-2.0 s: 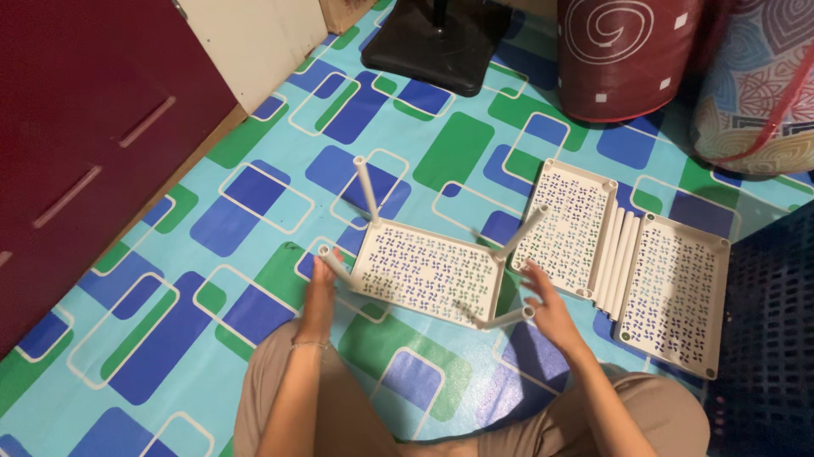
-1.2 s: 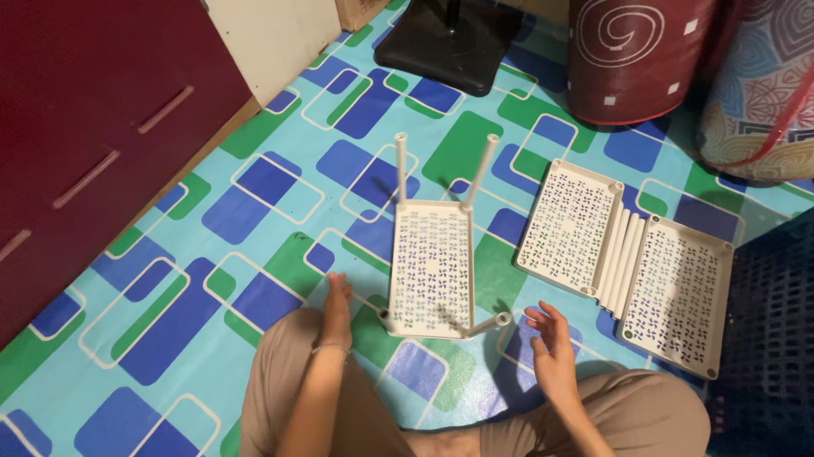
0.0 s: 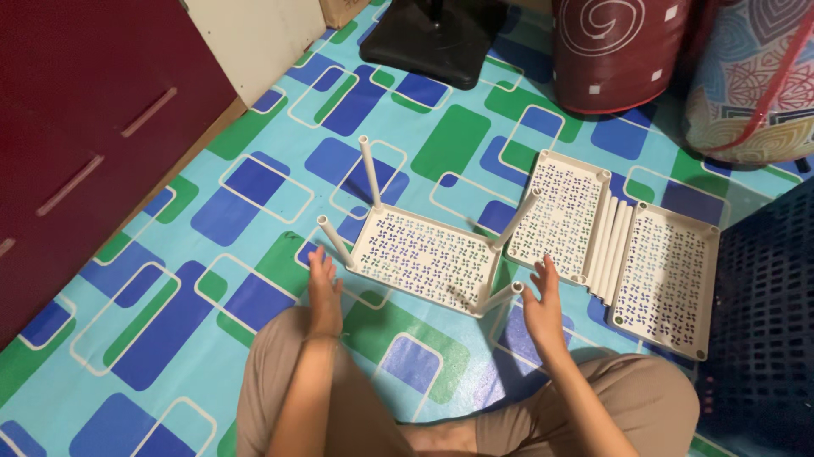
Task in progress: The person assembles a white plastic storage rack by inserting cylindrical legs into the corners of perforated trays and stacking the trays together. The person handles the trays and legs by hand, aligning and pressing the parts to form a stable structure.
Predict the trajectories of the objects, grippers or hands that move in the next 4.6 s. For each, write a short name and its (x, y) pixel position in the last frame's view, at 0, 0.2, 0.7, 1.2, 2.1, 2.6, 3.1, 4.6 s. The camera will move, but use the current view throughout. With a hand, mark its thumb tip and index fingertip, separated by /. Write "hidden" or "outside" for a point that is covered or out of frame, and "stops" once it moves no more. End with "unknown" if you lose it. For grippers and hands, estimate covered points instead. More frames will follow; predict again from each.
left hand: (309, 257)/(320, 248) (316, 231)/(323, 221) (343, 194)/(337, 184) (384, 216)/(364, 197) (491, 327)/(502, 310) (385, 307)/(386, 297) (337, 254)/(327, 244) (523, 276)/(522, 268)
right hand: (521, 286)/(547, 254) (514, 260)/(542, 231) (510, 281)/(518, 260) (535, 294)/(557, 257) (493, 319)/(481, 305) (515, 258)/(539, 225) (497, 241)/(503, 239) (533, 260)/(533, 248)

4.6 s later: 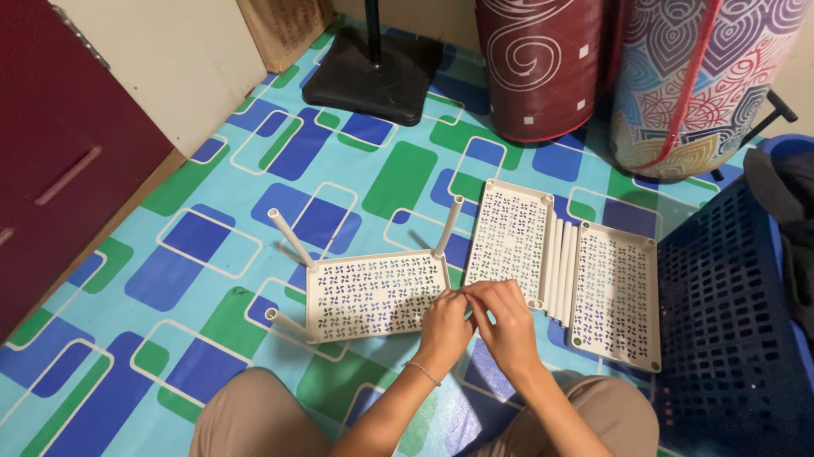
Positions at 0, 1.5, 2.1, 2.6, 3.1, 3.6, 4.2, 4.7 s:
white perforated tray with four legs: (379, 296) (388, 311) stops
white perforated tray: (510, 242) (522, 228) (515, 177) (444, 158) (415, 186) (379, 257) (434, 237) (427, 271)
left hand: (470, 310)/(469, 302) (494, 262)/(466, 249) (465, 138)/(471, 138) (308, 121)/(348, 137) (281, 225)/(282, 186) (246, 275)/(244, 248) (271, 275)/(267, 242) (284, 314)/(312, 296)
right hand: (471, 298)/(469, 287) (524, 290)/(513, 292) (559, 256)/(539, 265) (570, 180)/(553, 193) (548, 183)/(545, 157) (500, 271)/(506, 255) (546, 228)/(560, 201) (545, 204)/(537, 192)

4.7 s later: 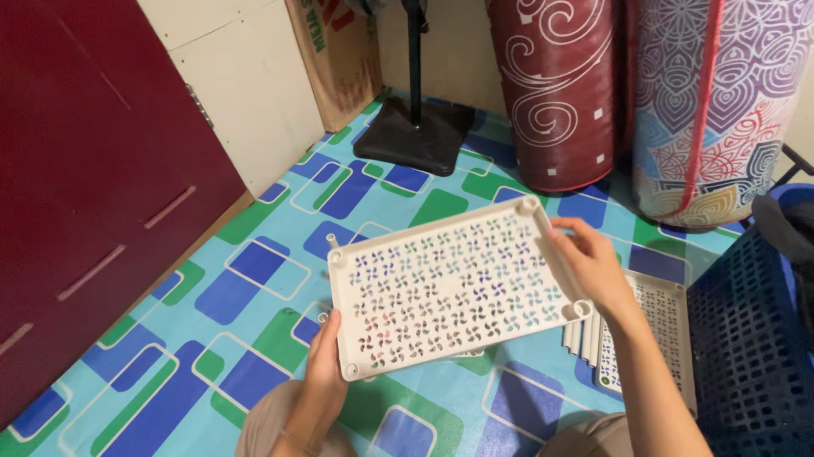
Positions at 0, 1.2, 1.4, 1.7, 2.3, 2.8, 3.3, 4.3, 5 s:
white perforated tray with four legs: (426, 359) (426, 359) (426, 359) (412, 327) (434, 324) (438, 360) (438, 360) (400, 310) (395, 305)
white perforated tray: (452, 287) (465, 226) (514, 189) (534, 195) (479, 214) (451, 238) (453, 249) (446, 262) (444, 261)
left hand: (332, 314)/(354, 304) (311, 196)/(345, 189) (479, 315)/(455, 266) (522, 331)/(515, 334) (441, 369)/(429, 372) (418, 298)/(422, 282) (427, 311)/(429, 293) (400, 351)/(415, 341) (421, 347)/(432, 335)
right hand: (551, 232)/(546, 224) (565, 261)/(544, 252) (566, 270)/(557, 250) (592, 272)/(580, 255) (526, 301)/(523, 288) (482, 311)/(484, 297) (500, 290)/(504, 275) (505, 293)/(497, 287) (440, 335)/(438, 289)

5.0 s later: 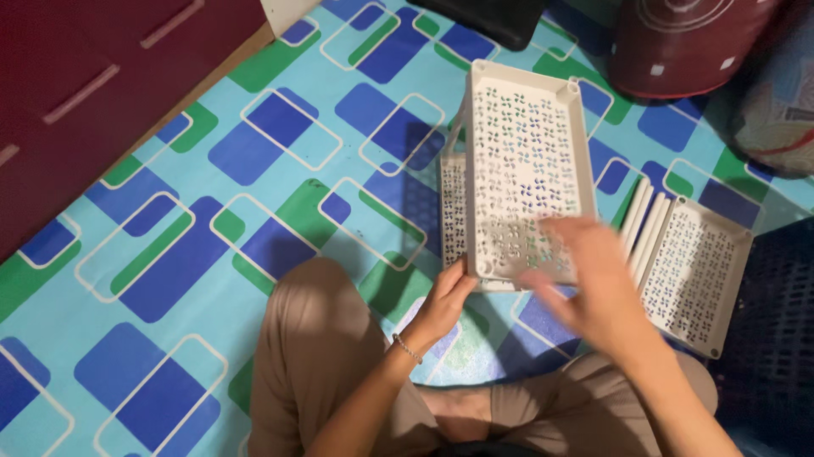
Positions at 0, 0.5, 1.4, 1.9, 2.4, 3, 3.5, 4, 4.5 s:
white perforated tray with four legs: (455, 218) (476, 215) (462, 216) (457, 218) (455, 216) (458, 205) (458, 205) (493, 283) (503, 292)
white perforated tray: (525, 174) (486, 186) (507, 189) (543, 161) (538, 159) (536, 155) (537, 166) (518, 161) (531, 178)
left hand: (476, 270)/(490, 258) (489, 265)/(496, 266) (484, 271)/(487, 252) (483, 271)/(485, 253) (482, 274)/(486, 256) (489, 249)/(490, 230) (495, 256)/(488, 235) (472, 250)/(472, 228) (480, 256)/(482, 242)
right hand: (526, 276)/(544, 222) (484, 288)/(495, 253) (509, 286)/(529, 274) (513, 285)/(506, 279) (519, 284)/(509, 279) (514, 282)/(506, 279) (510, 289)/(502, 280) (596, 287)/(598, 266) (582, 291)/(580, 280)

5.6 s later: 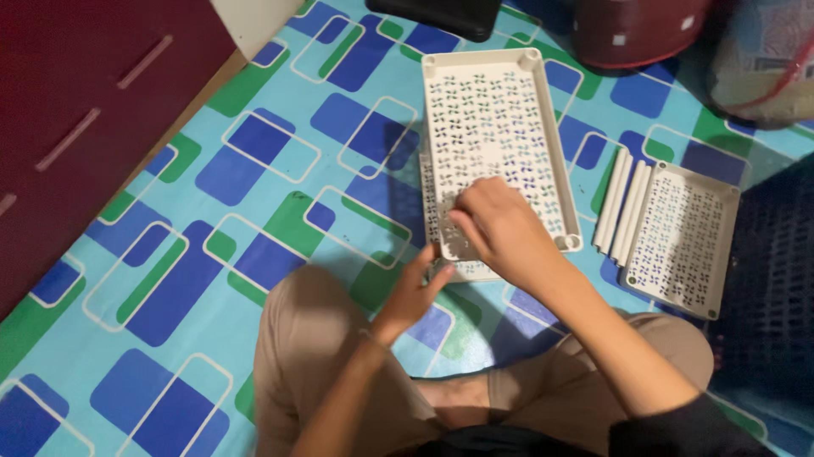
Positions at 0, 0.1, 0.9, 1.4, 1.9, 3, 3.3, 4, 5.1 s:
white perforated tray with four legs: (434, 216) (428, 194) (434, 208) (434, 208) (441, 201) (438, 259) (424, 245) (491, 262) (436, 262)
white perforated tray: (493, 154) (491, 154) (484, 153) (491, 154) (500, 150) (495, 148) (482, 136) (489, 134) (483, 146)
left hand: (450, 270)/(453, 248) (454, 265)/(455, 246) (471, 264)/(472, 254) (481, 266)/(477, 263) (480, 271)/(475, 269) (525, 259)/(550, 230) (507, 242)/(526, 224) (517, 244)/(542, 218) (596, 188)/(569, 131)
right hand: (457, 224)/(462, 217) (421, 228)/(441, 214) (443, 252)/(460, 227) (470, 275)/(458, 257) (463, 277)/(455, 253) (560, 231)/(533, 237) (529, 247)/(513, 233) (520, 246)/(503, 234) (488, 253)/(502, 222)

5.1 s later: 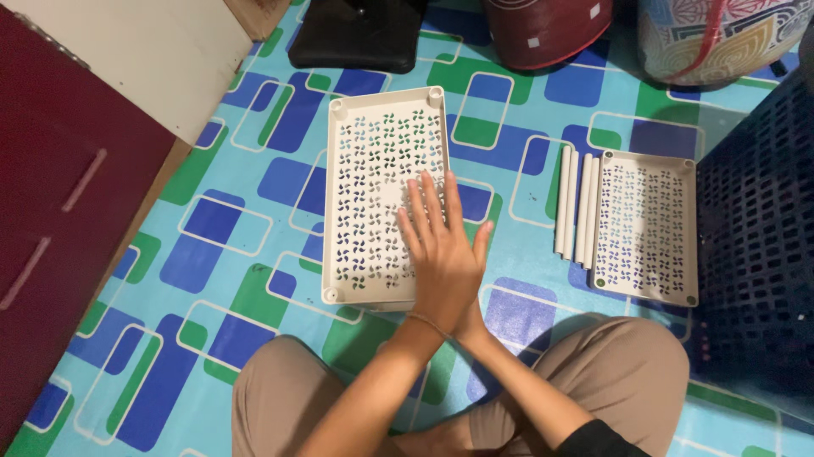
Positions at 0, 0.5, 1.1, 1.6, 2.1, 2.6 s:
white perforated tray with four legs: (388, 308) (395, 306) (379, 313) (421, 279) (442, 274) (381, 264)
white perforated tray: (389, 197) (389, 202) (390, 205) (409, 201) (401, 193) (397, 194)
left hand: (490, 224)/(446, 177) (494, 223)/(435, 175) (480, 260)/(443, 204) (355, 280)/(391, 255) (419, 276)/(446, 249) (483, 271)/(483, 257)
right hand: (430, 292)/(441, 257) (431, 288)/(443, 255) (411, 318)/(427, 276) (501, 265)/(516, 249) (515, 264)/(505, 246) (495, 264)/(488, 244)

